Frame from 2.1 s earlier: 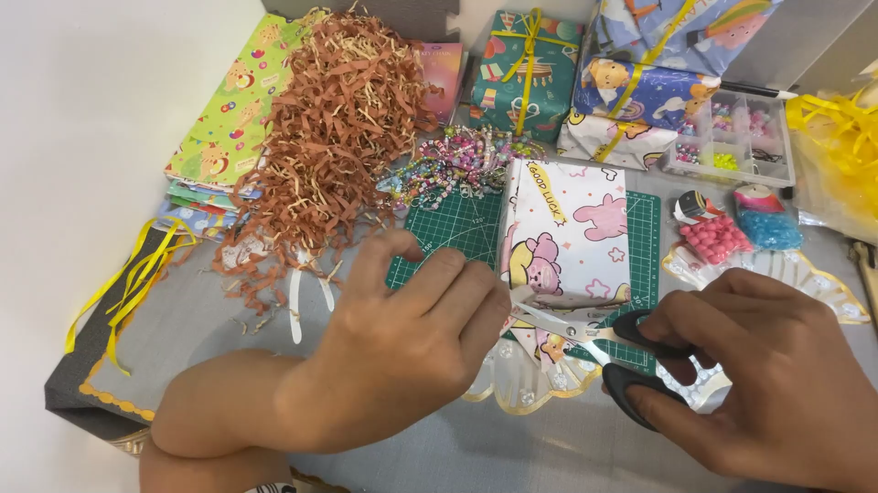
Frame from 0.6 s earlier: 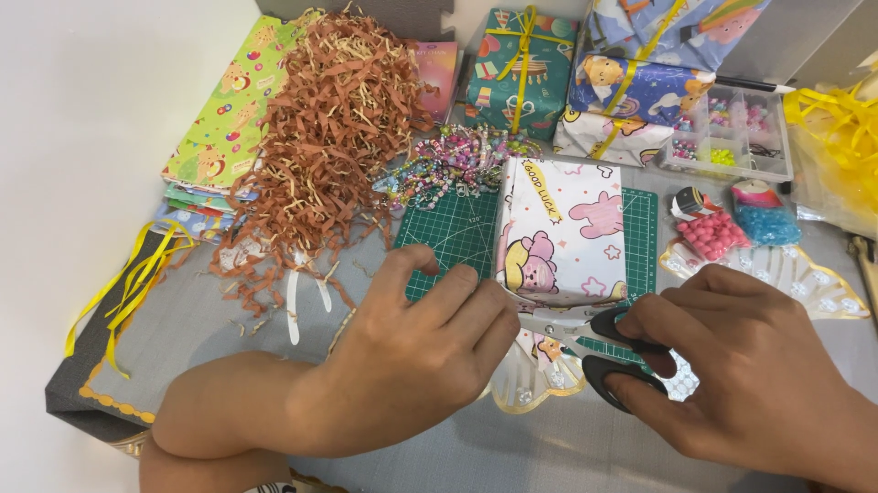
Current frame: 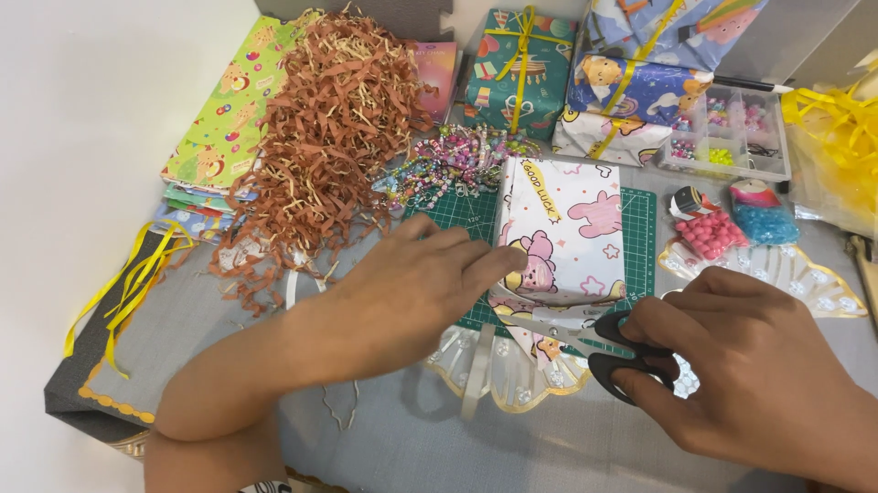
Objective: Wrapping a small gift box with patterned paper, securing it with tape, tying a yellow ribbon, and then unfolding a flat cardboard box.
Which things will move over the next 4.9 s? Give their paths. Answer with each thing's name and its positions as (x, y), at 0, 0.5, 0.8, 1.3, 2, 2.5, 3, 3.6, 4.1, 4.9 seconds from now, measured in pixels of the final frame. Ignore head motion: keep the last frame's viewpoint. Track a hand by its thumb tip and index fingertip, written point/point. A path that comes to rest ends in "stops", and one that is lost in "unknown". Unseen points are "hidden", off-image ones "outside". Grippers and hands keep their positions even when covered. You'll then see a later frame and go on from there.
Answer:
black-handled scissors: (583, 341) (481, 410) (691, 312) (690, 258) (675, 277) (679, 263) stops
roll of clear tape: (476, 373) (452, 450) (659, 319) (725, 298) stops
left hand: (435, 296)/(518, 259) (391, 242)/(453, 183) (490, 263)/(509, 238) (539, 283)/(568, 241) (532, 279)/(564, 235) (545, 307)/(584, 262) (554, 321)/(585, 274) (532, 298)/(567, 253) (548, 295)/(578, 252) (547, 301)/(580, 253)
right hand: (616, 367)/(646, 347) (502, 416)/(482, 389) (734, 337)/(713, 275) (713, 271)/(698, 265) (749, 290)/(741, 295) (601, 283)/(602, 261) (602, 273)/(617, 278) (572, 362)/(574, 360) (553, 363)/(552, 353) (571, 307)/(583, 311)

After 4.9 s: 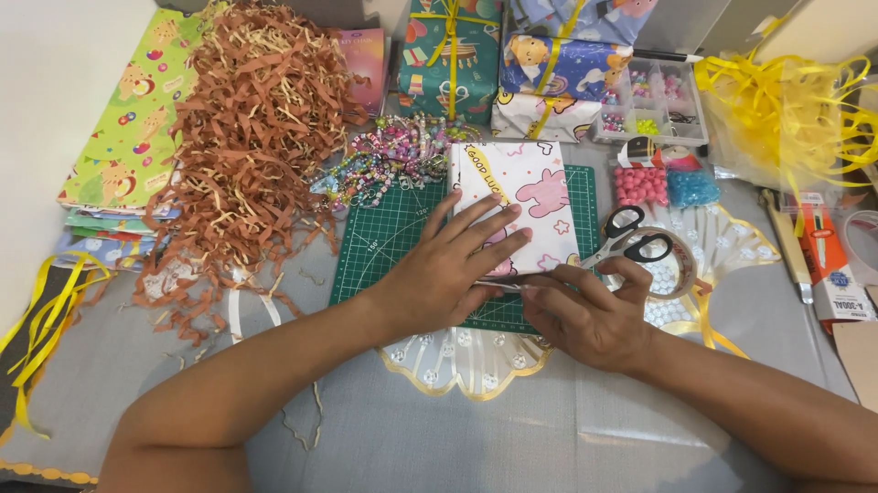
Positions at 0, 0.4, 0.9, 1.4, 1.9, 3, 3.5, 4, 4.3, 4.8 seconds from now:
left hand: (503, 287)/(528, 237) (514, 282)/(528, 237) (514, 286)/(526, 226) (511, 276)/(524, 223) (511, 275)/(520, 216) stops
right hand: (525, 290)/(537, 294) (517, 269)/(553, 250) (526, 271)/(564, 241) (522, 268)/(562, 237) (548, 268)/(562, 254) (521, 279)/(528, 276) (525, 270)/(534, 275) stops

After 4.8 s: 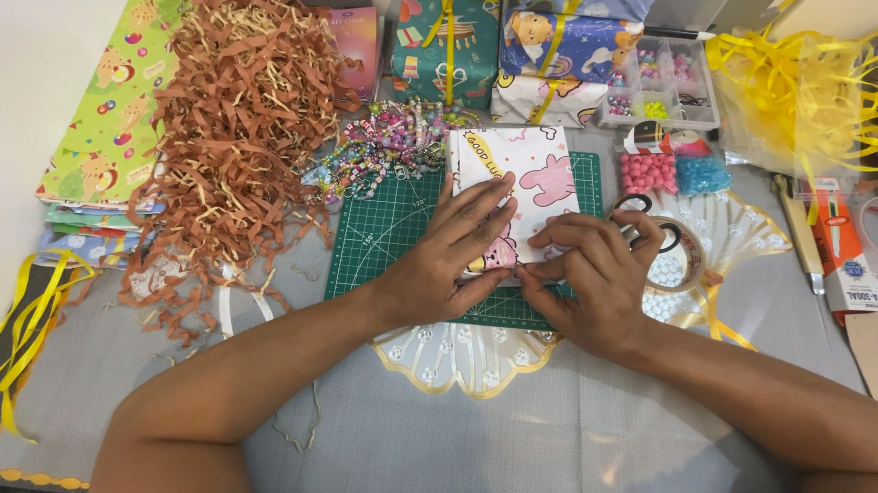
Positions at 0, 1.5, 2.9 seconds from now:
gift box in white bear-print paper: (513, 200) (514, 203) (504, 243)
left hand: (512, 270)/(523, 207) (512, 271)/(518, 205) (463, 238)/(433, 154)
right hand: (523, 258)/(538, 272) (515, 268)/(549, 243) (767, 106)/(749, 88)

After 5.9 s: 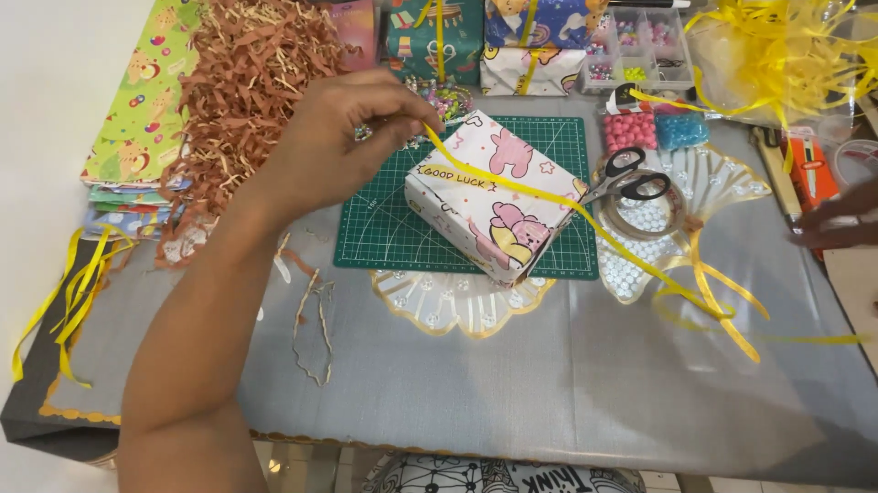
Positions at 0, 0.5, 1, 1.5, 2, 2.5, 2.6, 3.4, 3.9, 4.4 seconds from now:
gift box in white bear-print paper: (494, 194) (494, 194) (494, 194) (494, 194) (494, 194) (494, 194) (478, 188) (470, 218) (472, 219) (480, 223)
long yellow ribbon: (583, 212) (505, 213) (522, 269) (529, 276) (516, 286) (470, 269) (465, 272) (560, 268) (552, 274) (564, 253)
left hand: (420, 123)/(440, 131) (472, 201)/(495, 192) (422, 221)/(420, 231) (411, 263)/(421, 253) (408, 245)/(403, 256) (406, 228)/(390, 236) (402, 222)/(387, 230) (383, 199)/(371, 212) (390, 178)/(370, 208) (401, 192)/(394, 217)

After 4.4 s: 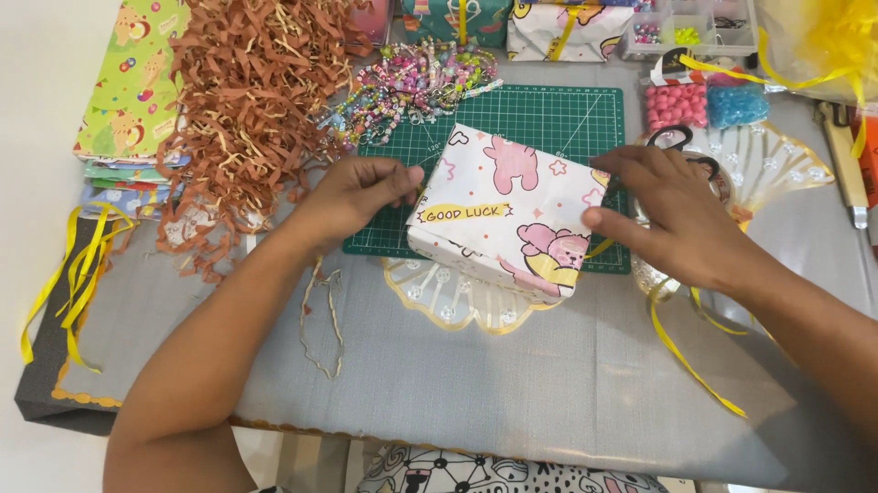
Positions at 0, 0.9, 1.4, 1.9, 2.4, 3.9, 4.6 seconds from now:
gift box in white bear-print paper: (508, 210) (556, 104) (477, 195) (483, 183) (487, 191) (481, 203) (481, 203)
long yellow ribbon: (601, 248) (549, 259) (386, 176) (567, 253) (583, 246) (617, 145) (452, 280)
left hand: (422, 175)/(414, 201) (405, 171)/(379, 197) (384, 160)/(368, 182) (372, 167)/(367, 188) (441, 227)/(412, 118) (372, 175)/(401, 179) (441, 170)/(444, 164)
right hand: (591, 219)/(592, 174) (579, 194)/(649, 43) (526, 254)/(494, 255) (608, 279)/(614, 238) (626, 228)/(627, 238) (606, 167)/(563, 187) (532, 220)/(512, 203)

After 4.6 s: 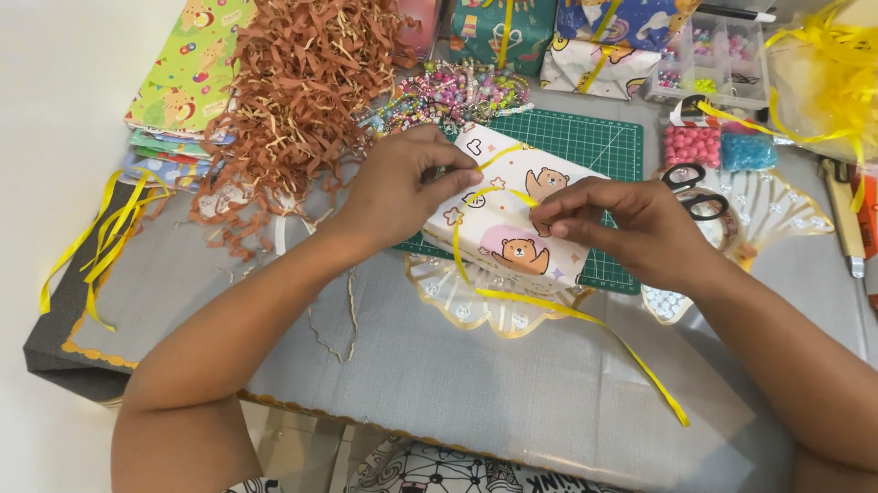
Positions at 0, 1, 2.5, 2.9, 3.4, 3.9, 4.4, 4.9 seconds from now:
gift box in white bear-print paper: (519, 210) (519, 210) (519, 210) (519, 210) (519, 210) (523, 208) (523, 212) (543, 175)
long yellow ribbon: (473, 281) (459, 263) (478, 236) (489, 197) (480, 197) (487, 212) (488, 214) (550, 150)
left hand: (477, 176)/(478, 172) (479, 162)/(484, 162) (517, 245)/(491, 205) (455, 192)/(455, 197) (478, 179)/(465, 179) (515, 144)/(513, 137) (517, 158)/(522, 161) (503, 143)/(514, 142)
right hand: (556, 232)/(539, 214) (520, 205)/(521, 200) (520, 199)/(521, 205) (528, 201)/(516, 203) (509, 229)/(502, 210) (513, 270)/(457, 239) (458, 287)/(455, 222) (525, 198)/(523, 145)

